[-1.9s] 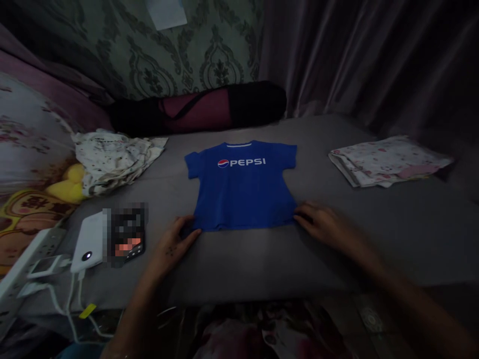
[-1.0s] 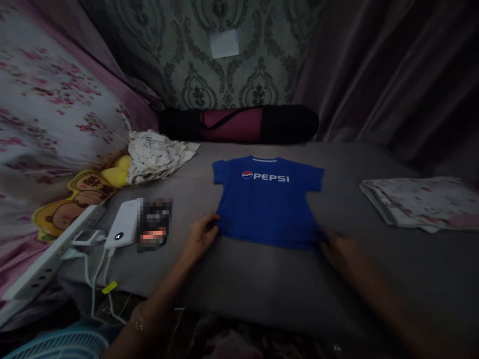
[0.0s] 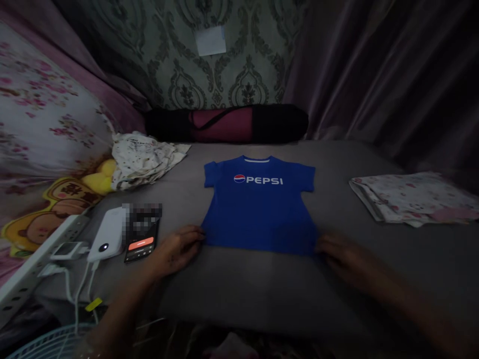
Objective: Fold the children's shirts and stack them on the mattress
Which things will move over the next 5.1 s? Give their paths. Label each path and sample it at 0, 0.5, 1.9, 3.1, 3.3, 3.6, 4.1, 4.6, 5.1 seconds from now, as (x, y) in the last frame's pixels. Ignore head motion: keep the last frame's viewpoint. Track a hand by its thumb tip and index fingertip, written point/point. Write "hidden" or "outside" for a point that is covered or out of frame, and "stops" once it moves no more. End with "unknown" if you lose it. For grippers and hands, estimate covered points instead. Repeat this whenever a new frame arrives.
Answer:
left hand: (198, 245)/(207, 244) (217, 194)/(212, 203) (210, 212)/(208, 215) (194, 230)/(189, 236) (211, 207)/(214, 205) (236, 214)/(234, 200) (216, 217)/(215, 209) (243, 174)/(239, 167) (244, 162)/(242, 158)
right hand: (326, 255)/(313, 258) (269, 184)/(272, 176) (243, 178)/(248, 172) (209, 253)/(204, 231) (233, 218)/(225, 215) (261, 210)/(261, 196) (295, 227)/(292, 211) (263, 177)/(271, 169) (266, 164)/(273, 158)

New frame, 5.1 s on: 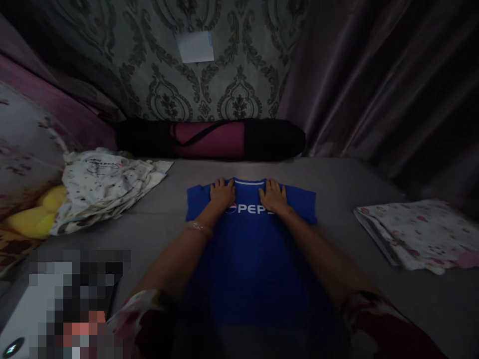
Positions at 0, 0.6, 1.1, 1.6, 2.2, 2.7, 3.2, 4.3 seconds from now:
left hand: (236, 186)/(233, 180) (245, 188)/(240, 181) (237, 189)/(227, 180) (248, 269)/(245, 241) (226, 275)/(218, 247) (212, 272)/(208, 249) (306, 215)/(306, 217) (303, 184)/(303, 185)
right hand: (261, 188)/(268, 180) (250, 189)/(259, 181) (260, 192)/(267, 182) (261, 272)/(255, 245) (277, 283)/(273, 252) (300, 278)/(300, 249) (315, 283)/(319, 289) (322, 313)/(317, 308)

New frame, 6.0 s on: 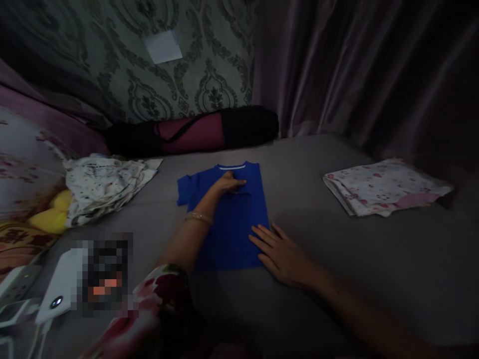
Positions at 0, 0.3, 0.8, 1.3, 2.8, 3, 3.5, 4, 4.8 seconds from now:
left hand: (246, 182)/(238, 174) (242, 190)/(241, 175) (258, 235)/(261, 225) (274, 256)/(268, 236) (281, 274)/(277, 245) (283, 280)/(282, 251) (230, 218)/(243, 213) (191, 200)/(211, 202) (192, 201)/(209, 204)
right hand: (260, 256)/(249, 236) (256, 245)/(247, 233) (257, 187)/(252, 186) (236, 178)/(237, 176) (232, 176)/(236, 167) (228, 181)/(232, 171) (239, 175)/(243, 167) (238, 187)/(242, 178) (239, 215)/(242, 200)

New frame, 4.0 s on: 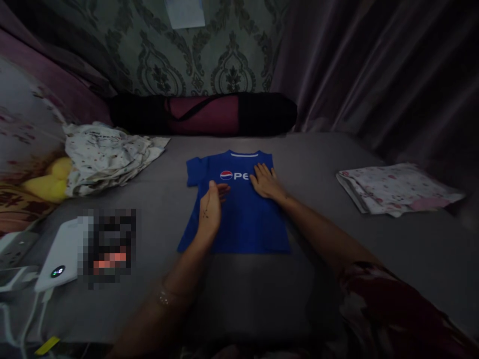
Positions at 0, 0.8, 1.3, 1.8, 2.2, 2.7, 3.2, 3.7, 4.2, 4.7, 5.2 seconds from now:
blue Pepsi children's T-shirt: (237, 200) (237, 200) (237, 200) (236, 205) (237, 202) (237, 200) (247, 201) stops
left hand: (211, 180)/(228, 185) (211, 181)/(224, 188) (194, 197)/(193, 202) (199, 213)/(194, 217) (200, 215)/(197, 216) (200, 219)/(202, 220) (215, 214)/(216, 212) (227, 218)/(227, 216) (226, 214)/(222, 219) (228, 238)/(220, 238) (224, 222)/(219, 227)
right hand: (252, 175)/(255, 166) (254, 202)/(255, 188) (251, 225)/(250, 209) (243, 176)/(250, 170) (189, 169)/(192, 171) (187, 171)/(186, 170) (226, 155)/(225, 150) (241, 164)/(242, 156) (226, 164)/(227, 156) (213, 168)/(220, 160) (217, 157)/(223, 153)

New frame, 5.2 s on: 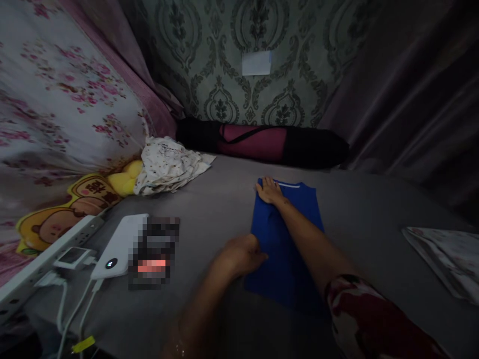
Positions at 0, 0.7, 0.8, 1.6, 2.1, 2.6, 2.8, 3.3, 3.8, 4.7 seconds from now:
left hand: (266, 256)/(258, 260) (247, 220)/(242, 230) (246, 219)/(242, 229) (247, 220)/(243, 229) (287, 248)/(272, 224) (293, 264)/(276, 236) (291, 271)/(278, 242) (280, 265)/(272, 242) (280, 269)/(273, 243) (283, 275)/(273, 244)
right hand: (258, 182)/(263, 179) (252, 200)/(255, 190) (252, 203)/(255, 193) (235, 269)/(239, 240) (299, 265)/(304, 243) (301, 289)/(305, 258) (305, 292)/(300, 267) (293, 187)/(292, 190) (289, 188)/(290, 189) (274, 198)/(276, 185)

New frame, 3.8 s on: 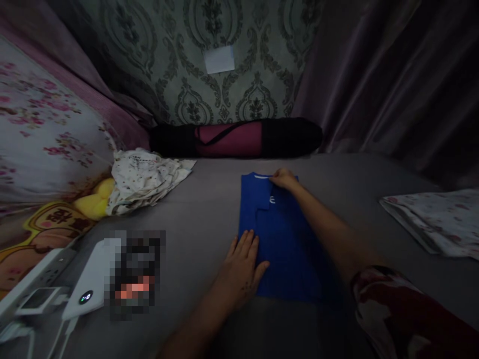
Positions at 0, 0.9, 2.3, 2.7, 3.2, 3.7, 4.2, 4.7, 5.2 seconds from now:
blue Pepsi children's T-shirt: (277, 227) (279, 232) (280, 233) (278, 220) (275, 216) stops
left hand: (269, 263)/(260, 238) (272, 269)/(261, 240) (250, 284)/(264, 278) (253, 244)/(253, 235) (248, 238)/(247, 220) (248, 233)/(251, 220) (247, 230)/(244, 220) (274, 260)/(276, 236) (263, 245)/(265, 227)
right hand: (272, 181)/(273, 181) (257, 193)/(257, 180) (331, 289)/(310, 278) (317, 250)/(307, 241) (313, 244)/(307, 227) (313, 243)/(307, 229) (313, 244)/(308, 236) (293, 265)/(278, 239) (294, 260)/(277, 238)

